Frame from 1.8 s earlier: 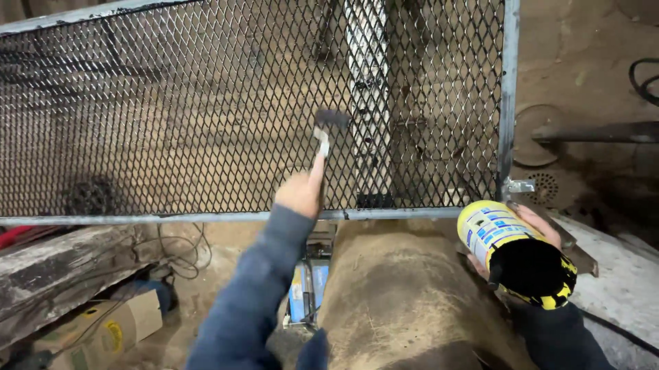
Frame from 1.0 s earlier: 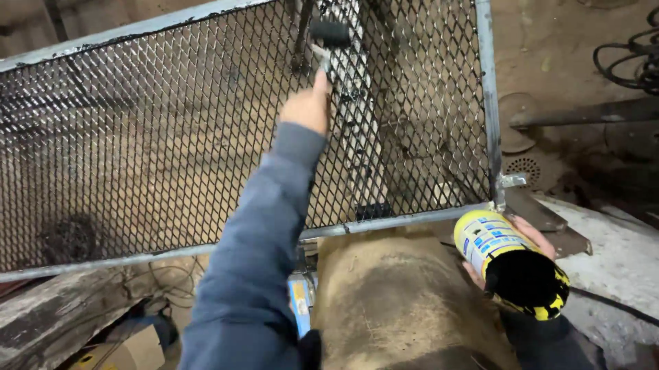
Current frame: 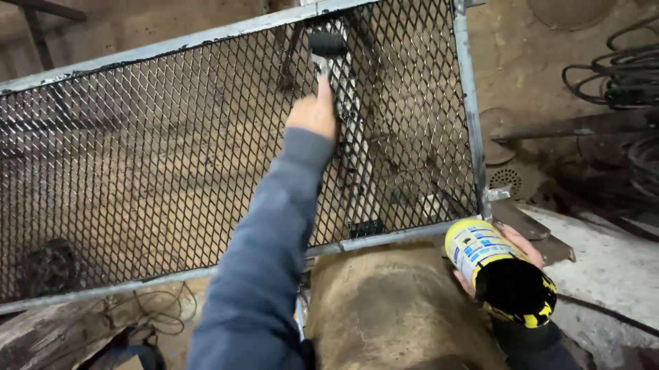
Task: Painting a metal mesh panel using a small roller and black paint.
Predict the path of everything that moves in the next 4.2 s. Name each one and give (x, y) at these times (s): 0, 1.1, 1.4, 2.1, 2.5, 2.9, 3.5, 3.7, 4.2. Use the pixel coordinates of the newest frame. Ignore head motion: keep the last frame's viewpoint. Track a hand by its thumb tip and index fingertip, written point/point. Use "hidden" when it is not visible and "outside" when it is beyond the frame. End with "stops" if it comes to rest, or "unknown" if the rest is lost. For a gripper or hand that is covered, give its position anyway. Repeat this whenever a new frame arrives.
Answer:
small black paint roller: (324, 68) (312, 185) (307, 221) (323, 274) (304, 138) (303, 210) (297, 209) (296, 145) (309, 158)
yellow cut-open paint container: (499, 271) (480, 245) (475, 241) (484, 231) (476, 235) (482, 230) (488, 229) (489, 229) (484, 232)
left hand: (321, 110)/(319, 80) (324, 223)/(309, 192) (318, 263)/(305, 230) (331, 309)/(319, 276) (320, 177)/(303, 151) (313, 241)/(298, 211) (305, 241)/(292, 209) (304, 188)/(292, 155) (330, 185)/(307, 159)
right hand: (495, 243)/(511, 222) (475, 217)/(470, 199) (467, 222)/(475, 198) (474, 215)/(480, 185) (456, 233)/(478, 195) (445, 240)/(480, 192) (444, 246)/(485, 190) stops

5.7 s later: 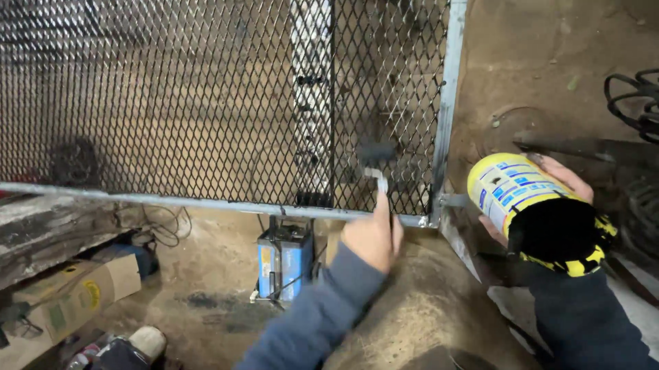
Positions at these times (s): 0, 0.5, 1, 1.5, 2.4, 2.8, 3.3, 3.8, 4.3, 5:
small black paint roller: (382, 183) (368, 184) (365, 173) (350, 176) (385, 199) (413, 162) (421, 201) (413, 249) (424, 221) (430, 199)
yellow cut-open paint container: (537, 213) (547, 220) (541, 234) (519, 253) (567, 205) (565, 193) (578, 201) (583, 192) (587, 190) (605, 200)
left hand: (397, 215)/(378, 185) (354, 221)/(362, 188) (345, 212)/(357, 181) (320, 204)/(341, 181) (359, 236)/(376, 207) (413, 217)/(411, 182) (428, 248)/(416, 212) (402, 292)/(407, 254) (416, 274)/(419, 236) (423, 235)/(424, 201)
right hand: (501, 202)/(548, 158) (478, 224)/(563, 166) (471, 232)/(569, 183) (459, 235)/(559, 202) (481, 205)/(591, 150) (490, 200)/(595, 145) (504, 203)/(598, 148) (504, 201)/(605, 139) (508, 199)/(604, 137) (537, 204)/(617, 148)

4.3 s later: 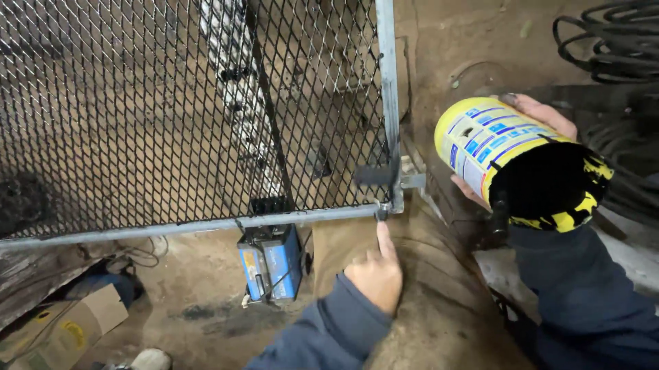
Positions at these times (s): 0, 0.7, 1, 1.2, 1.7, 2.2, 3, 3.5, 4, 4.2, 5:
small black paint roller: (381, 211) (382, 188) (373, 99) (373, 169) (360, 123) (353, 29) (337, 148) (307, 117) (298, 91) (302, 79) (307, 67)
yellow cut-open paint container: (521, 163) (539, 169) (538, 165) (534, 165) (536, 171) (534, 168) (541, 165) stops
left hand: (382, 265)/(378, 227) (382, 225)/(376, 191) (375, 159)/(367, 122) (374, 203)/(368, 169) (361, 164)/(353, 127) (357, 78)/(348, 44) (335, 183)/(333, 148) (304, 158)/(308, 118) (294, 132)/(299, 88) (294, 123)/(294, 80) (294, 121)/(300, 78)
right hand: (451, 182)/(528, 109) (479, 182)/(543, 115) (464, 183)/(550, 113) (467, 183)/(548, 108) (466, 182)/(552, 108) (465, 181)/(550, 111) (472, 177)/(556, 105) (475, 179)/(568, 109) (473, 175)/(570, 108) (472, 174)/(566, 107) (469, 174)/(573, 107)

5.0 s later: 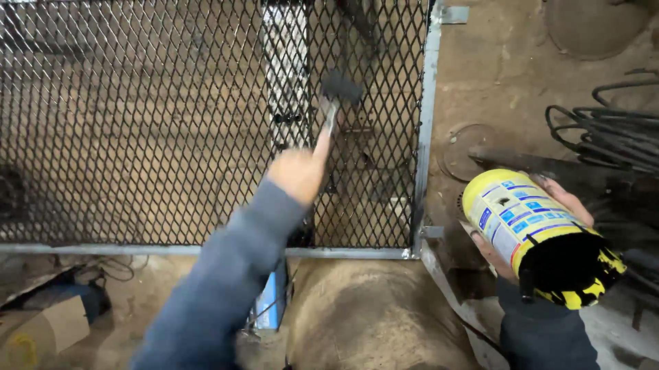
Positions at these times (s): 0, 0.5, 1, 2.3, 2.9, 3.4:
small black paint roller: (329, 120) (347, 93) (326, 243) (360, 210) (161, 258) (177, 256)
yellow cut-open paint container: (539, 236) (529, 234) (523, 233) (482, 213) (416, 234) (350, 232)
left hand: (311, 165)/(322, 129) (339, 144)/(342, 111) (308, 284)/(320, 252) (354, 248)/(357, 218) (181, 299)/(168, 266) (191, 301)/(187, 271)
right hand: (472, 237)/(563, 195) (466, 236)/(547, 193) (463, 237)/(538, 188) (472, 221)/(483, 190) (379, 248)/(400, 197) (323, 251)/(326, 192)

